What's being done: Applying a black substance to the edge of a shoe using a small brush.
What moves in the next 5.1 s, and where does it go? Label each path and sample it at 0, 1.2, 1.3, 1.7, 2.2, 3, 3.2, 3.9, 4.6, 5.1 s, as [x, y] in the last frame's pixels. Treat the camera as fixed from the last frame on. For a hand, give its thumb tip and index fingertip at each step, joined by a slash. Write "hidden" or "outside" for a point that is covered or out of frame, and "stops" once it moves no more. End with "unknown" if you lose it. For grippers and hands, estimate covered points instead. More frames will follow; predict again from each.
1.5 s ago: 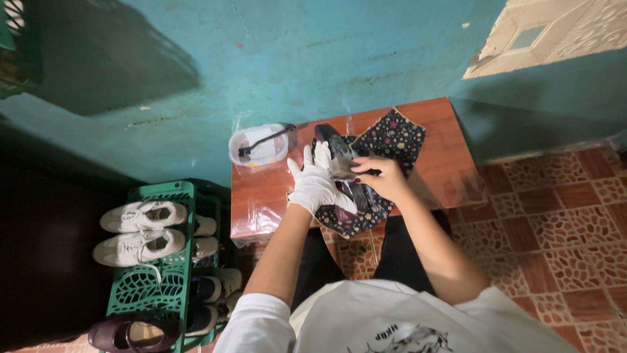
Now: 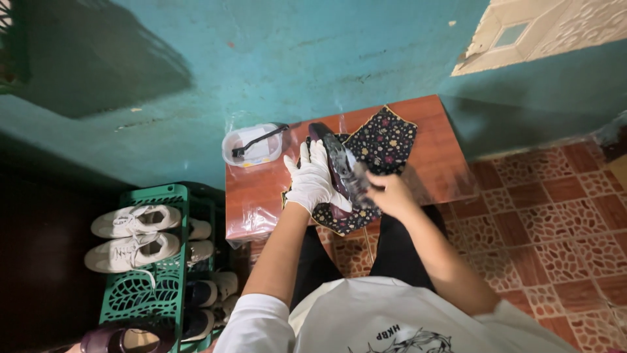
small black-handled shoe brush: [363, 179] [357, 172] [358, 172] [352, 166] [348, 154] [337, 134] [347, 132] [336, 129] [341, 124] [332, 123]
right hand: [362, 194]/[361, 176] [362, 183]/[356, 167] [362, 184]/[356, 168] [351, 181]/[348, 166] [350, 166]/[351, 150] [338, 145]/[340, 133] [343, 142]/[344, 132] [335, 138]/[336, 126] [341, 128]/[340, 123] [333, 129]/[330, 120]

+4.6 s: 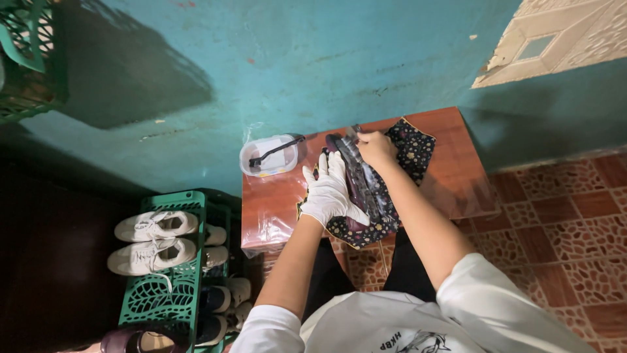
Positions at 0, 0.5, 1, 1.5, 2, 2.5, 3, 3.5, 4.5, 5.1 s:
small black-handled shoe brush: [357, 137] [347, 136] [340, 131] [339, 129] [354, 136] [372, 161] [374, 164] [368, 165] [376, 169] [370, 166]
right hand: [357, 141]/[356, 136] [349, 142]/[346, 133] [341, 137]/[338, 128] [341, 136]/[338, 127] [355, 147]/[351, 137] [370, 174]/[369, 158] [369, 176]/[372, 160] [365, 179]/[368, 163] [373, 181]/[377, 164] [369, 179]/[372, 161]

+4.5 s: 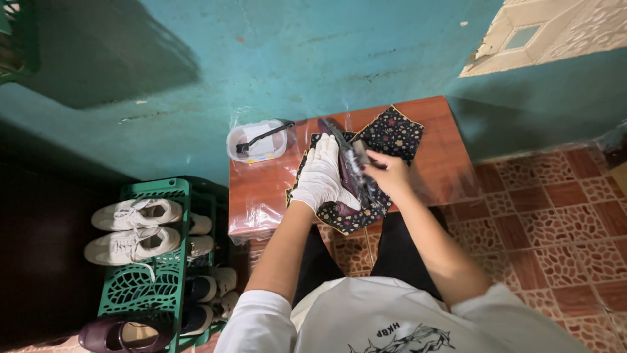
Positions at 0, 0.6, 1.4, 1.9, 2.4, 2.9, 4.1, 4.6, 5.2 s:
small black-handled shoe brush: [364, 156] [358, 153] [363, 159] [360, 164] [353, 166] [357, 161] [352, 164] [354, 174] [361, 172]
right hand: [361, 168]/[366, 151] [358, 166]/[360, 148] [368, 172]/[364, 151] [354, 174]/[356, 153] [345, 167]/[349, 152] [350, 160]/[359, 155] [345, 164]/[351, 159] [348, 174]/[356, 168] [356, 171]/[363, 167]

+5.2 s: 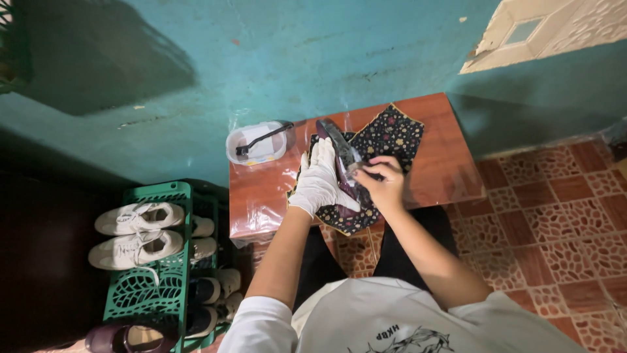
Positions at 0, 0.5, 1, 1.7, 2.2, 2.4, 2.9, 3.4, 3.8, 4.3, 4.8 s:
small black-handled shoe brush: [362, 172] [365, 182] [367, 188] [371, 205] [370, 211] [374, 207] [372, 197] [366, 188] [369, 181] [370, 176] [366, 167]
right hand: [356, 171]/[363, 167] [360, 181]/[368, 176] [362, 192]/[371, 186] [363, 210]/[372, 204] [362, 216]/[372, 211] [366, 210]/[375, 205] [365, 199]/[373, 195] [362, 189]/[369, 190] [362, 182]/[369, 182] [364, 175]/[371, 175] [360, 166]/[366, 167]

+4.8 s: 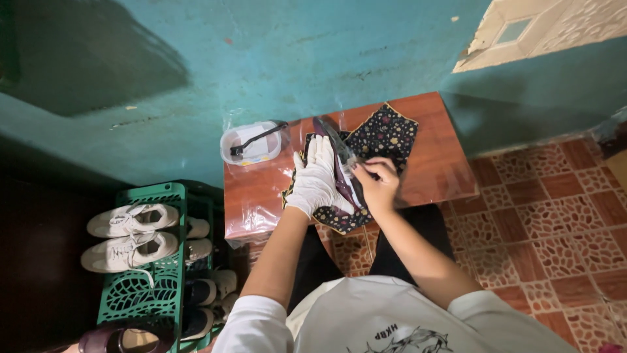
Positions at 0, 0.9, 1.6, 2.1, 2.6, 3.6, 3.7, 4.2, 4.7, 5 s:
small black-handled shoe brush: [361, 167] [360, 165] [355, 157] [355, 146] [351, 144] [338, 142] [341, 134] [340, 136] [328, 132] [332, 124]
left hand: [341, 210]/[328, 140] [342, 209]/[326, 141] [345, 208]/[326, 144] [343, 198]/[329, 141] [356, 205]/[330, 139] [341, 199]/[322, 150] [339, 200]/[321, 154] [355, 200]/[322, 140] [354, 201]/[323, 143] [355, 203]/[326, 145]
right hand: [355, 166]/[361, 167] [349, 165]/[359, 162] [347, 157]/[355, 157] [358, 150]/[353, 142] [356, 151]/[349, 131] [350, 145]/[334, 136] [354, 140]/[339, 128] [353, 142]/[337, 129] [345, 138]/[325, 127] [337, 131]/[322, 117]

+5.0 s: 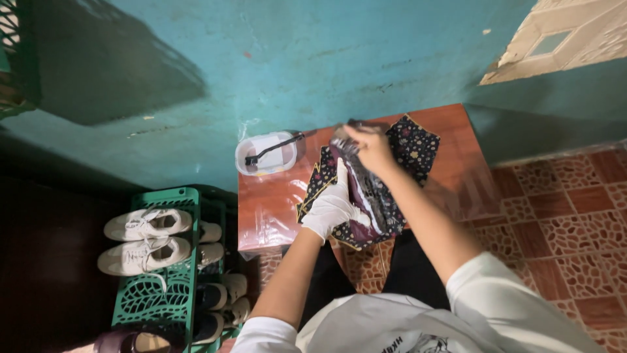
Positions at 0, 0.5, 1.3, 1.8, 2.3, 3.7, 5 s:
left hand: [373, 223]/[344, 161] [374, 227]/[343, 157] [369, 239]/[349, 176] [364, 240]/[347, 175] [365, 239]/[347, 175] [363, 237]/[346, 172] [366, 241]/[346, 168]
right hand: [355, 143]/[340, 130] [362, 144]/[345, 130] [366, 148]/[348, 134] [370, 147]/[354, 134] [354, 144]/[348, 131] [344, 135]/[353, 124] [335, 138]/[349, 124]

